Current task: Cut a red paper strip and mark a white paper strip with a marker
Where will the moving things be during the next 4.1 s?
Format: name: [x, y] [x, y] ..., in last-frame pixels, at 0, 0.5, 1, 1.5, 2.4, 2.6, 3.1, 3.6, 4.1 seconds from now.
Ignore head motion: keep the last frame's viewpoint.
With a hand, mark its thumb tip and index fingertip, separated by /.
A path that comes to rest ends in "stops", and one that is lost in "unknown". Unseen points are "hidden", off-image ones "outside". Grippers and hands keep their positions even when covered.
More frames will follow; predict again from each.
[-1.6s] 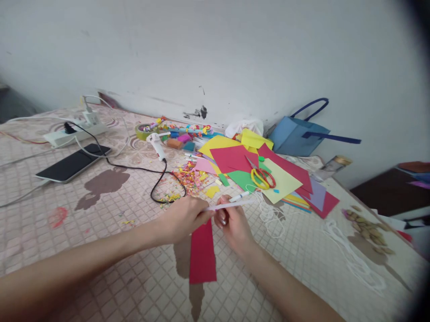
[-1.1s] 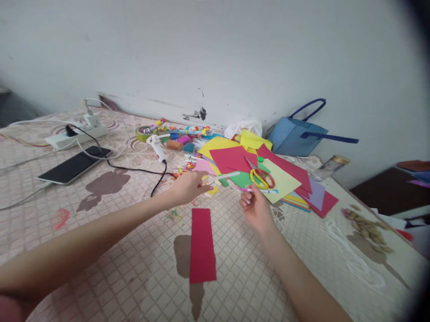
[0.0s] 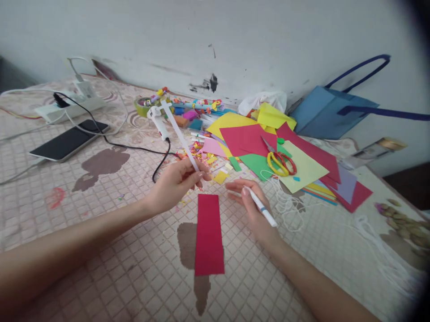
white paper strip: [181, 140] [202, 153] [215, 158] [221, 161] [222, 164] [221, 164] [222, 166] [220, 164] [224, 166]
white marker with pink tip: [259, 205] [254, 246] [253, 244] [252, 241] [243, 172] [241, 175] [240, 181] [238, 181] [238, 175]
left hand: [204, 175]/[207, 173] [210, 187]/[212, 188] [212, 190]/[216, 189] [213, 190]/[219, 192] [212, 190]/[208, 193] [214, 191]/[205, 193] [215, 192]/[204, 196] [215, 190]/[206, 193] [213, 191]/[208, 194]
right hand: [243, 189]/[234, 186] [233, 228]/[223, 217] [233, 227]/[222, 216] [233, 227]/[224, 215] [229, 176]/[228, 180] [225, 177]/[226, 181] [225, 182]/[224, 184] stops

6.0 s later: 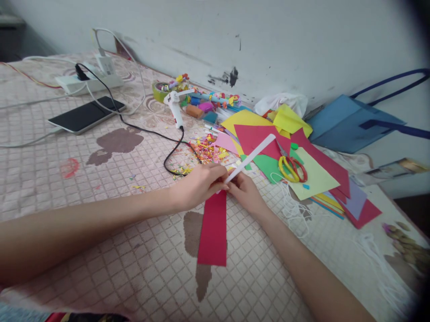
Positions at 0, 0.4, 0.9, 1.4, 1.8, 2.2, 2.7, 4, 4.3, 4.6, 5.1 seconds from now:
white marker with pink tip: [240, 172] [241, 174] [244, 181] [245, 188] [244, 195] [242, 198] [241, 198] [246, 183] [243, 177] [239, 171] [229, 164]
right hand: [223, 183]/[222, 181] [224, 184]/[224, 183] [226, 188]/[227, 190] [227, 193]/[228, 193] [227, 197]/[227, 197] [226, 200]/[225, 200] [225, 199]/[223, 200] [228, 190]/[229, 191] [225, 185]/[228, 187] [222, 183]/[223, 183] [220, 182]/[222, 184]

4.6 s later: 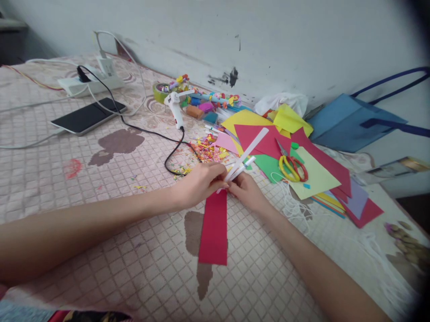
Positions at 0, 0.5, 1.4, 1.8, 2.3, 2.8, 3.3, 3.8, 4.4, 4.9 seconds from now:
white marker with pink tip: [239, 171] [229, 164] [225, 160] [224, 160] [235, 183] [249, 212] [237, 209] [232, 211] [238, 207] [251, 182]
right hand: [223, 183]/[224, 183] [221, 182]/[223, 184] [218, 183]/[226, 185] [218, 183]/[225, 185] [227, 173]/[228, 173] [228, 206]/[226, 204] [224, 203]/[220, 201] [222, 202]/[217, 203] [224, 202]/[221, 202] [232, 184]/[232, 185]

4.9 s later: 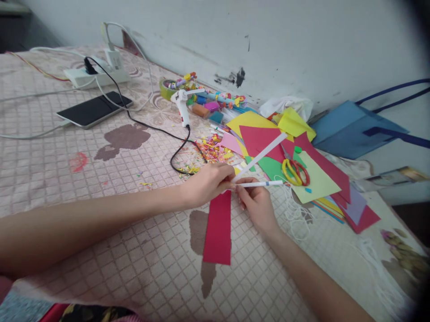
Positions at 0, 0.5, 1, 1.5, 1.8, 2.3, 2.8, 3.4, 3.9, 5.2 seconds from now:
white marker with pink tip: [256, 184] [238, 164] [233, 161] [234, 162] [235, 162] [237, 164] [241, 165] [265, 210] [253, 196] [249, 201]
right hand: [237, 185]/[237, 186] [227, 178]/[227, 182] [223, 182]/[227, 186] [224, 183]/[227, 187] [225, 183]/[228, 185] [228, 183]/[229, 187] [228, 184]/[228, 187] [244, 201]/[242, 196] [236, 196]/[233, 196] [234, 199]/[229, 197]

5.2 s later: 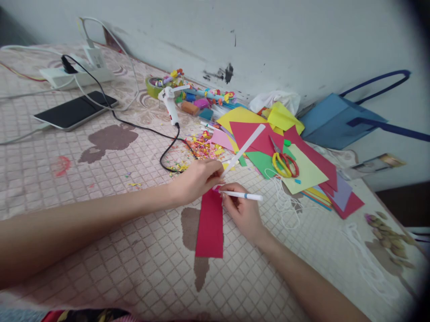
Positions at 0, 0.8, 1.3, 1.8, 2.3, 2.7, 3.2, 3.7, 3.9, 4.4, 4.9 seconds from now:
white marker with pink tip: [239, 195] [255, 188] [237, 165] [221, 156] [219, 156] [217, 155] [217, 156] [220, 156] [220, 156] [222, 156] [224, 158]
right hand: [224, 194]/[219, 193] [238, 185]/[236, 188] [223, 173]/[223, 177] [214, 180]/[217, 179] [215, 179]/[221, 180] [217, 179]/[220, 180] [216, 181]/[221, 181] [215, 179]/[222, 179] [216, 179]/[221, 178] stops

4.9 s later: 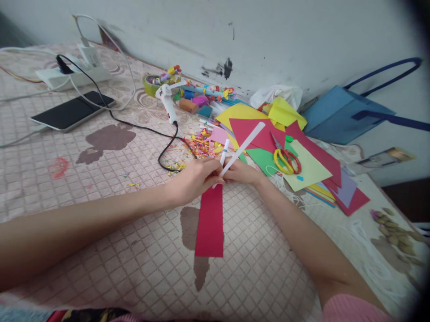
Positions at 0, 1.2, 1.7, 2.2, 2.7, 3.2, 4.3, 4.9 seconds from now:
white paper strip: [239, 152] [224, 138] [208, 133] [225, 148] [227, 150] [230, 152] [235, 155] [235, 156]
white marker with pink tip: [223, 156] [235, 215] [252, 210] [244, 214] [243, 216] [242, 215] [263, 206] [246, 168]
left hand: [220, 178]/[217, 180] [217, 175]/[208, 177] [210, 173]/[202, 176] [215, 182]/[210, 185] [215, 179]/[211, 184] [217, 183]/[214, 187] [219, 184]/[214, 187] [220, 186]/[216, 188]
right hand: [216, 176]/[218, 177] [226, 212]/[219, 202] [240, 203]/[232, 195] [235, 206]/[224, 202] [233, 207]/[223, 204] [233, 207]/[224, 204] [246, 194]/[236, 183] [228, 174]/[229, 178]

